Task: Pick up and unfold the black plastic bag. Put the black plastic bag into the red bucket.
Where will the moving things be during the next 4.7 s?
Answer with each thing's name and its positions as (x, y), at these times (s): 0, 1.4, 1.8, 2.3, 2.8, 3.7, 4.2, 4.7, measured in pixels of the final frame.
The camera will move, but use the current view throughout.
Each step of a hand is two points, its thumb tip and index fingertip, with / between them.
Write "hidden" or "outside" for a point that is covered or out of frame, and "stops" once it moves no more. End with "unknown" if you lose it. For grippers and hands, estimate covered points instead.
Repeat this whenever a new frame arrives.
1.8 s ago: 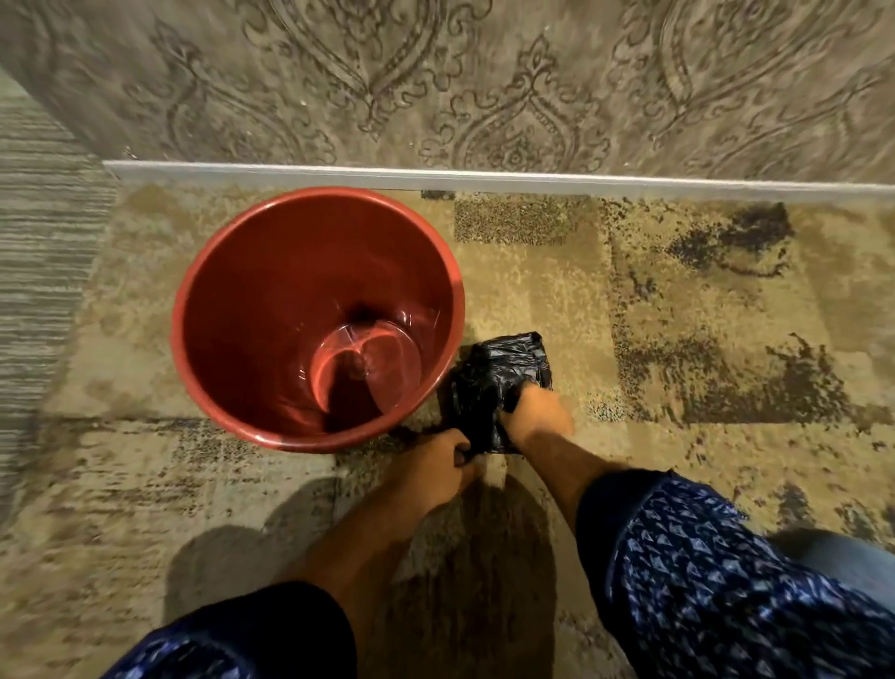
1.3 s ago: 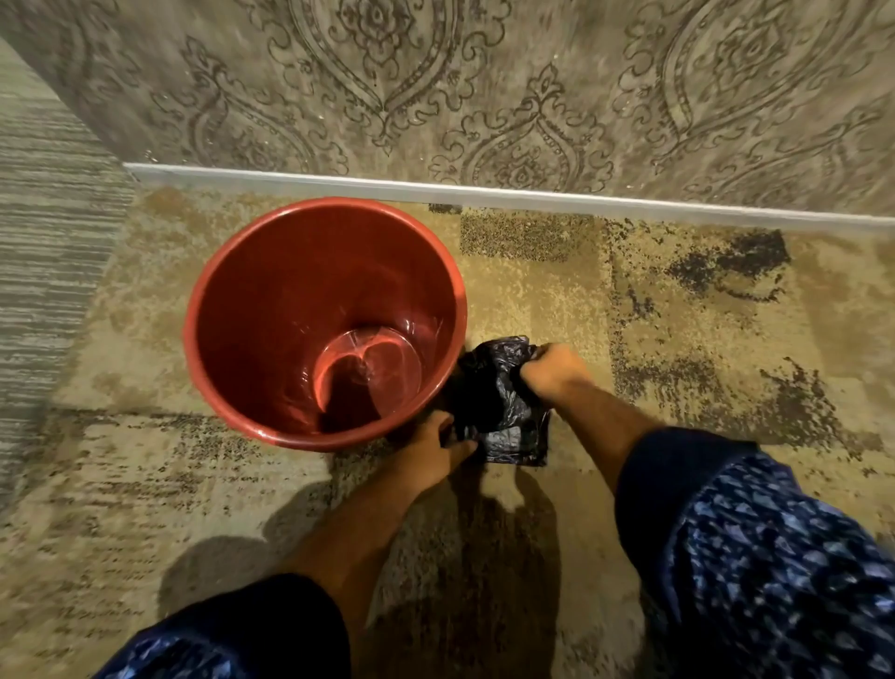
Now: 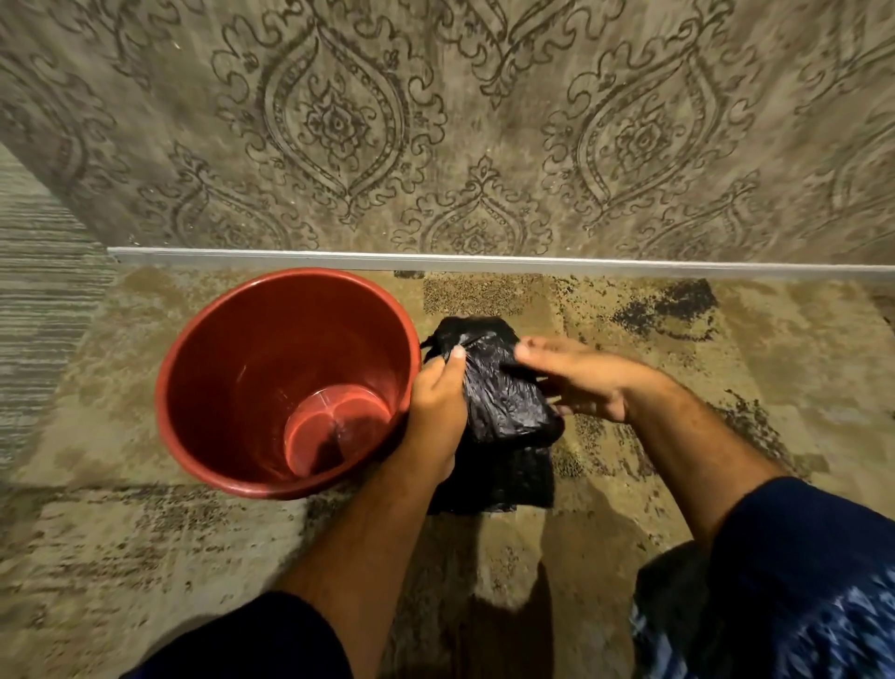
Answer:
black plastic bag: (492, 385) (603, 347) (551, 346) (533, 324) (562, 319) (520, 216) outside (72, 4)
left hand: (463, 346)/(478, 359) (624, 387)/(600, 298) (538, 331)/(536, 309) (543, 340)/(510, 331) (484, 281)/(458, 289) (344, 147)/(341, 109) unknown
right hand: (511, 371)/(502, 373) (592, 306)/(588, 298) (584, 324)/(573, 275) (546, 304)/(540, 282) (641, 277)/(636, 259) (602, 177)/(642, 114) unknown

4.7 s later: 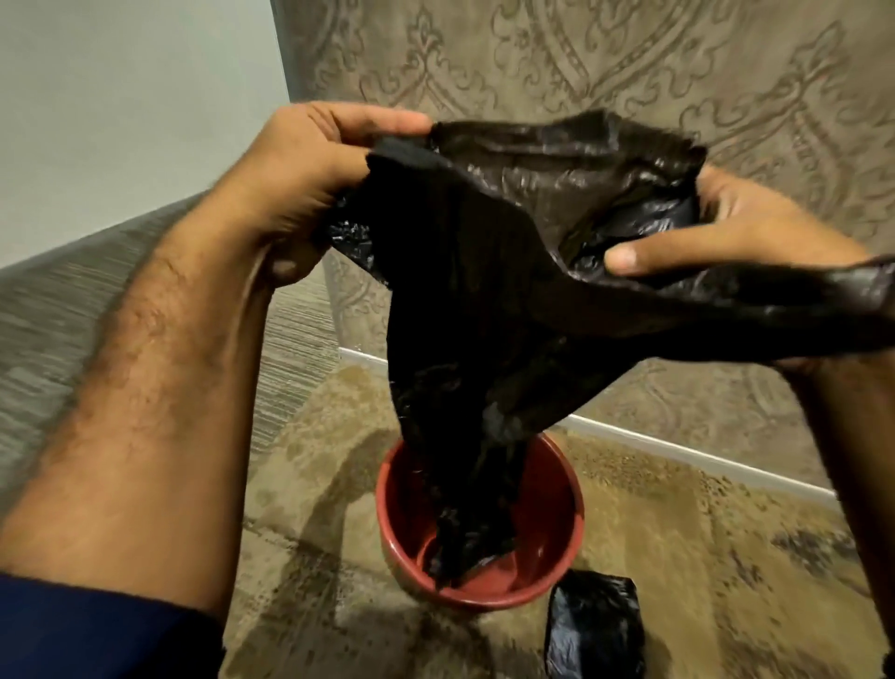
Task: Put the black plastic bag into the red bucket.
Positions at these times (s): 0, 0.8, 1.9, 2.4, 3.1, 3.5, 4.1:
black plastic bag: (517, 301) (505, 434) (490, 464) (483, 464) (481, 486) (481, 500) (479, 501)
left hand: (407, 183)/(420, 134) (428, 408)/(452, 328) (442, 447)/(425, 389) (424, 455)/(434, 426) (389, 501)/(379, 499) (379, 545)/(383, 550) (386, 566)/(396, 577)
right hand: (623, 276)/(606, 194) (544, 443)/(577, 379) (587, 456)/(557, 442) (543, 458)/(537, 443) (583, 570)/(581, 474) (554, 612)/(574, 552) (551, 600)/(534, 566)

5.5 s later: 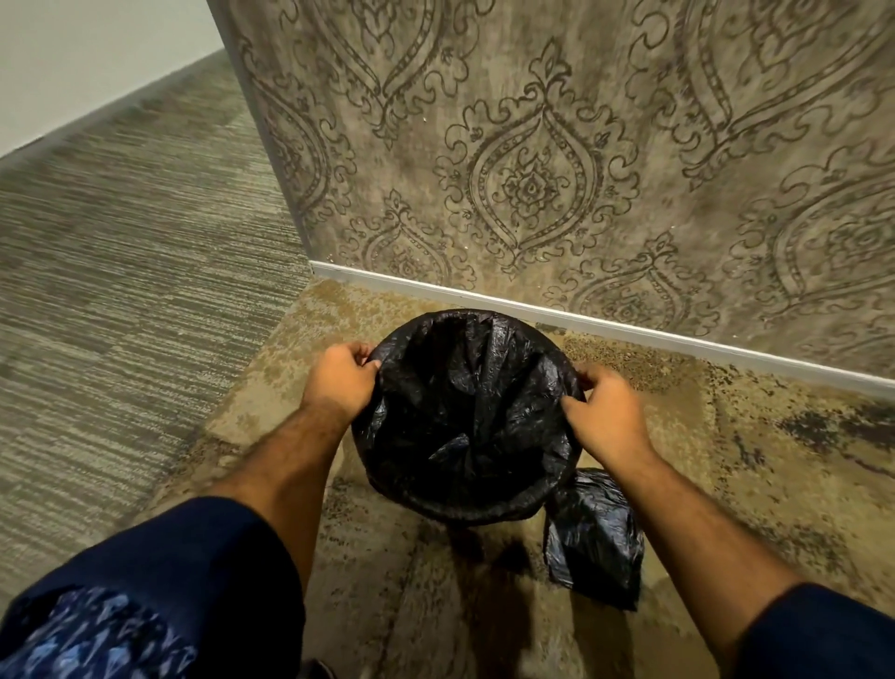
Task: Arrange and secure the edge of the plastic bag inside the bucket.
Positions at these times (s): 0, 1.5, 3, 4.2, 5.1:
black plastic bag: (468, 416) (468, 414) (428, 300) (438, 274) (438, 274)
red plastic bucket: (468, 427) (468, 427) (424, 311) (431, 303) (431, 303)
left hand: (375, 361)/(378, 367) (355, 359)/(344, 382) (321, 274)/(339, 255) (355, 280)/(364, 251) (385, 266)/(374, 239)
right hand: (565, 398)/(567, 379) (578, 403)/(595, 391) (513, 321)/(510, 313) (529, 277)/(517, 262) (491, 292)/(515, 262)

